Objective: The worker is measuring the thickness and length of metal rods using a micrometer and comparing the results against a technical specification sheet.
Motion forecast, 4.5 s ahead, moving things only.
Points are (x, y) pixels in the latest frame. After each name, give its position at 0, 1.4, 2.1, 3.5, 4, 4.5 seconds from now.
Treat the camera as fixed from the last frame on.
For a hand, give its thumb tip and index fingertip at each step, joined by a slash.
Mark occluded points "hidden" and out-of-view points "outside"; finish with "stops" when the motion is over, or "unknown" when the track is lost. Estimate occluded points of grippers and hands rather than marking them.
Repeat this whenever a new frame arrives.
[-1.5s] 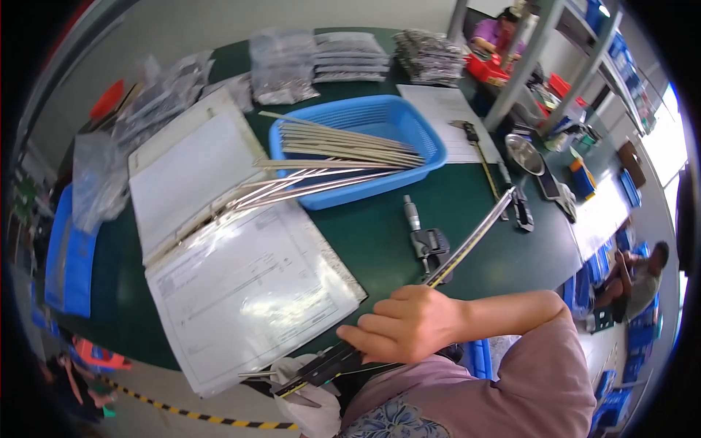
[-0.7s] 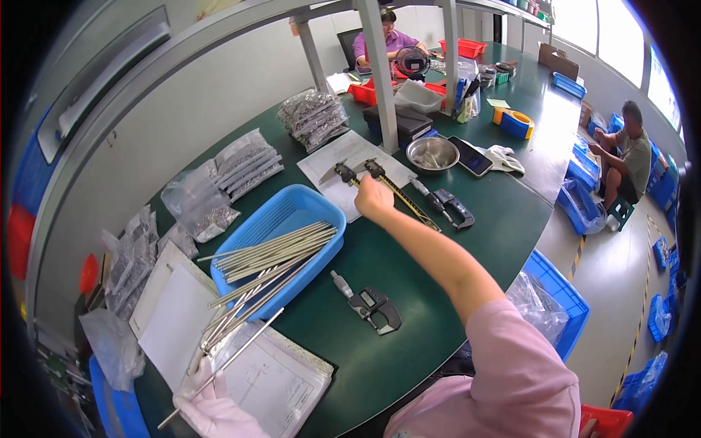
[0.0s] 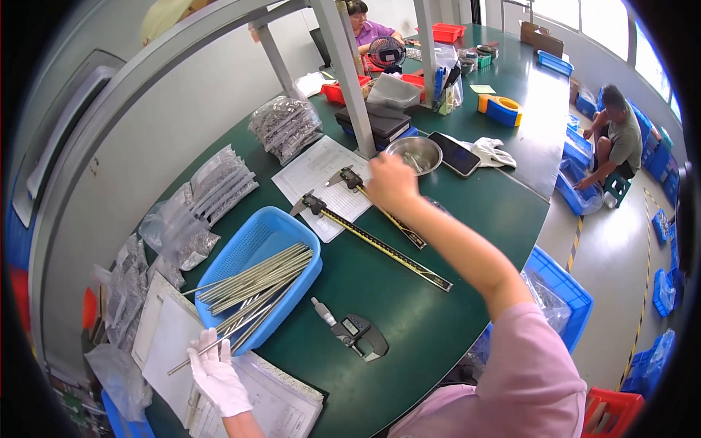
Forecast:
round steel bowl: (414, 155) (329, 398) (333, 389) (333, 386) (327, 386) (330, 322)
small black-handled plug gauge: hidden hidden hidden (344, 328) (328, 354) hidden
left hand: (183, 352)/(192, 341) (355, 405)/(330, 372) (347, 397)/(342, 388) (335, 394)/(325, 377) (315, 412)/(304, 398) (287, 425)/(278, 414)
right hand: (373, 186)/(374, 177) (376, 369)/(366, 370) (370, 365)/(362, 366) (359, 333)/(336, 325) (332, 357)/(332, 343) (346, 286)/(356, 281)

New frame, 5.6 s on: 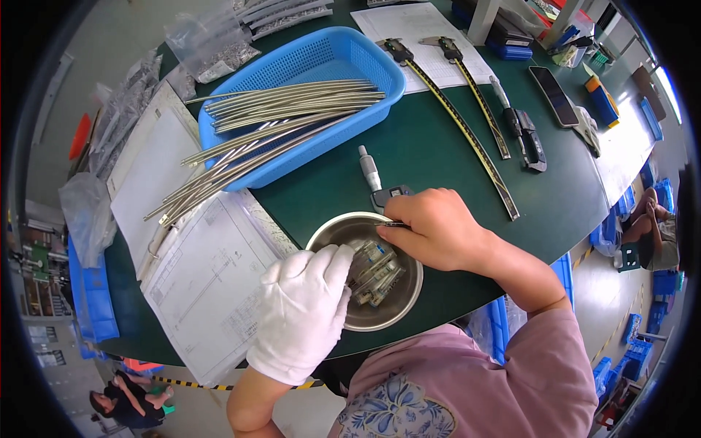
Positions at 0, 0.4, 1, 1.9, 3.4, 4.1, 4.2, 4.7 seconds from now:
round steel bowl: (364, 272) (364, 274) (365, 275) (365, 273) (525, 81) stops
small black-handled plug gauge: (396, 224) (397, 232) (400, 231) (400, 225) hidden hidden hidden (252, 258)
small clear plastic tube: hidden hidden (317, 265) (343, 266) hidden hidden hidden hidden
thin steel rod: hidden hidden hidden hidden hidden hidden (252, 95) (179, 301)
left hand: (344, 289)/(350, 252) (343, 282)/(348, 257) (316, 281)/(327, 266) (279, 274)/(318, 250) (243, 235)/(259, 220) (249, 227)/(268, 213) (242, 231)/(261, 214) (139, 271)/(132, 225)
right hand: (386, 229)/(404, 226) (384, 238)/(404, 234) (387, 238)/(403, 233) (386, 233)/(405, 231) (335, 91)/(332, 86) (282, 116)/(290, 108) (270, 110)/(277, 104) (247, 277)/(248, 265)

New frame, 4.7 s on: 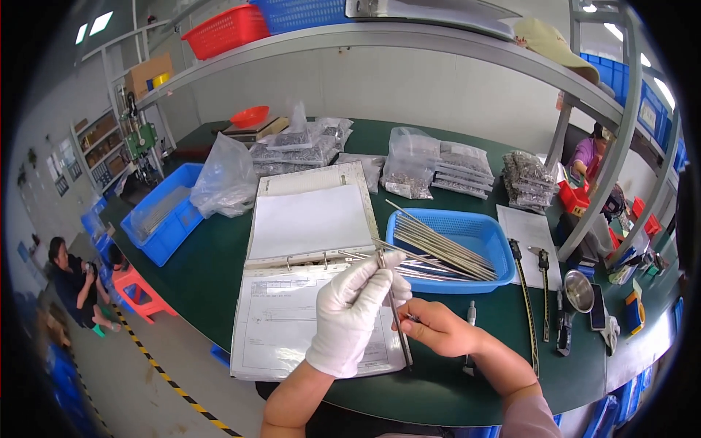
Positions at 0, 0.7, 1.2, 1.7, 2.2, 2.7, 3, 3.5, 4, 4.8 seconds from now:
small black-handled plug gauge: (410, 318) (425, 302) (422, 299) (414, 311) (403, 318) (398, 317) (425, 290) (421, 304) (424, 309) (402, 316)
thin steel rod: (393, 307) (385, 343) (380, 349) (378, 356) (365, 357) (356, 363) (379, 354) (371, 369) (372, 373) (362, 377)
left hand: (386, 276)/(396, 253) (393, 306)/(402, 298) (387, 315)/(392, 299) (384, 313)/(389, 304) (372, 319)/(377, 309) (366, 329)/(368, 310) (380, 349)/(390, 336) (372, 376)/(379, 360) (374, 378)/(380, 364) (364, 378)/(371, 366)
right hand: (402, 325)/(397, 321) (431, 301)/(433, 295) (426, 297)/(431, 293) (423, 316)/(426, 311) (413, 319)/(421, 316) (400, 320)/(405, 314) (426, 293)/(426, 293) (418, 309)/(417, 305) (417, 312)/(417, 309) (404, 317)/(404, 318)

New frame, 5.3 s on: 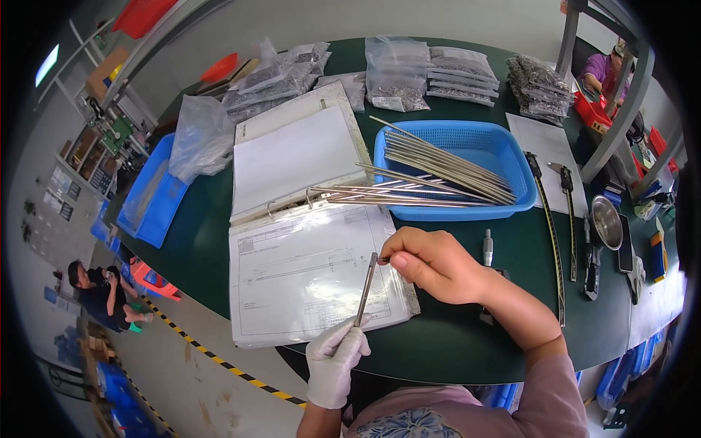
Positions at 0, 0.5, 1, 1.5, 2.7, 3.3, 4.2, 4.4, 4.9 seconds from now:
small black-handled plug gauge: (386, 261) (393, 267) (401, 275) (384, 272) (392, 348) (388, 357) (398, 351) (403, 344) (410, 340)
thin steel rod: (355, 331) (360, 336) (355, 340) (348, 339) (319, 294) (319, 296) (328, 288) stops
left hand: (358, 332)/(366, 317) (358, 336)/(368, 323) (356, 340)/(365, 327) (349, 339)/(358, 326) (313, 284)/(319, 318) (309, 286)/(317, 319) (314, 278)/(327, 313) (314, 277)/(330, 308) (314, 276)/(331, 305)
right hand: (396, 266)/(393, 252) (397, 281)/(390, 268) (390, 284)/(389, 272) (385, 284)/(387, 274) (401, 346)/(394, 339) (402, 353)/(393, 349) (399, 356)/(403, 342) (407, 346)/(408, 334) (413, 336)/(418, 332)

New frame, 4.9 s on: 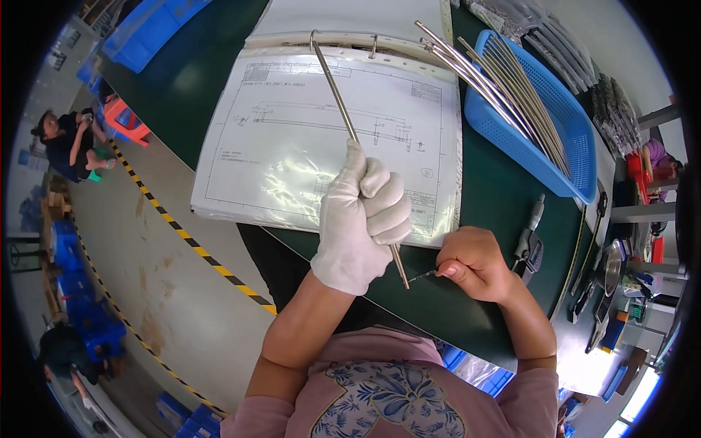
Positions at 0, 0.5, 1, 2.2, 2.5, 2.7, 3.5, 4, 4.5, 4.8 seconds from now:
small black-handled plug gauge: (429, 274) (430, 274) (429, 274) (413, 284) (409, 285) (408, 284) hidden hidden hidden hidden
thin steel rod: (361, 162) (365, 163) (365, 163) (369, 166) (375, 161) (375, 161) (323, 87) (360, 37) (347, 51) (347, 51)
thin steel rod: hidden hidden hidden hidden hidden hidden hidden hidden (528, 105) (395, 134)
left hand: (344, 142)/(358, 191) (348, 142)/(363, 192) (351, 146)/(364, 194) (364, 149)/(370, 194) (367, 148)/(381, 189) (373, 150)/(384, 191) (331, 89)/(333, 86) (405, 44)/(396, 33) (517, 73)/(514, 87) outside/(359, 103)
right hand: (435, 271)/(440, 268) (438, 274)/(446, 268) (436, 274)/(443, 269) (410, 290)/(418, 279) (403, 293)/(411, 280) (403, 293)/(408, 277) (405, 270)/(412, 264) (394, 268)/(403, 263) (398, 273)/(399, 260) (421, 331)/(409, 337)

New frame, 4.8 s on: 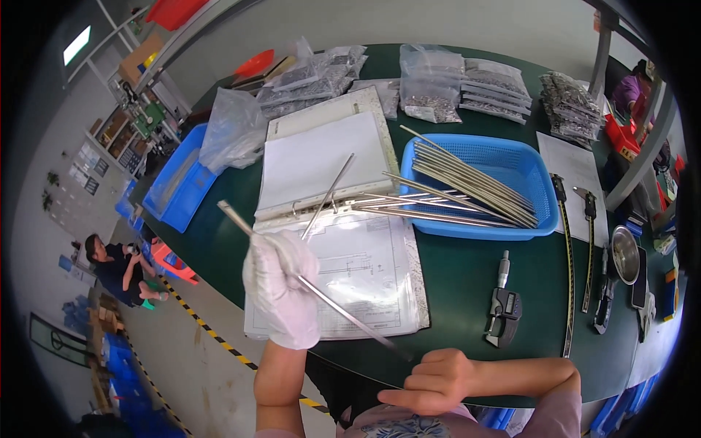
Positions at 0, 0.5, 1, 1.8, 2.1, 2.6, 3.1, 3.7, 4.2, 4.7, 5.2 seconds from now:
small black-handled plug gauge: hidden (408, 288) (405, 288) (416, 279) (430, 264) (437, 260) (435, 262) (434, 263) (424, 261) (415, 263) (429, 265)
thin steel rod: (307, 285) (379, 340) (383, 342) (383, 336) (388, 323) (393, 329) (394, 329) (394, 329) (389, 325) (385, 324) (384, 321)
left hand: (256, 238)/(293, 274) (374, 306)/(384, 338) (385, 311)/(391, 340) (394, 306)/(398, 334) (404, 287)/(404, 316) (410, 285)/(412, 314) (412, 288)/(416, 316) (412, 289)/(415, 316) (407, 287)/(408, 314) (401, 287)/(400, 314) (395, 284)/(398, 313)
right hand: (403, 388)/(385, 391) (415, 291)/(416, 285) (412, 293)/(414, 287) (420, 282)/(429, 276) (430, 269)/(433, 263) (433, 266)/(435, 263) (433, 269)/(437, 266) (430, 276)/(435, 269) (424, 273)/(425, 269) (414, 266)/(415, 265) (417, 265)/(419, 265)

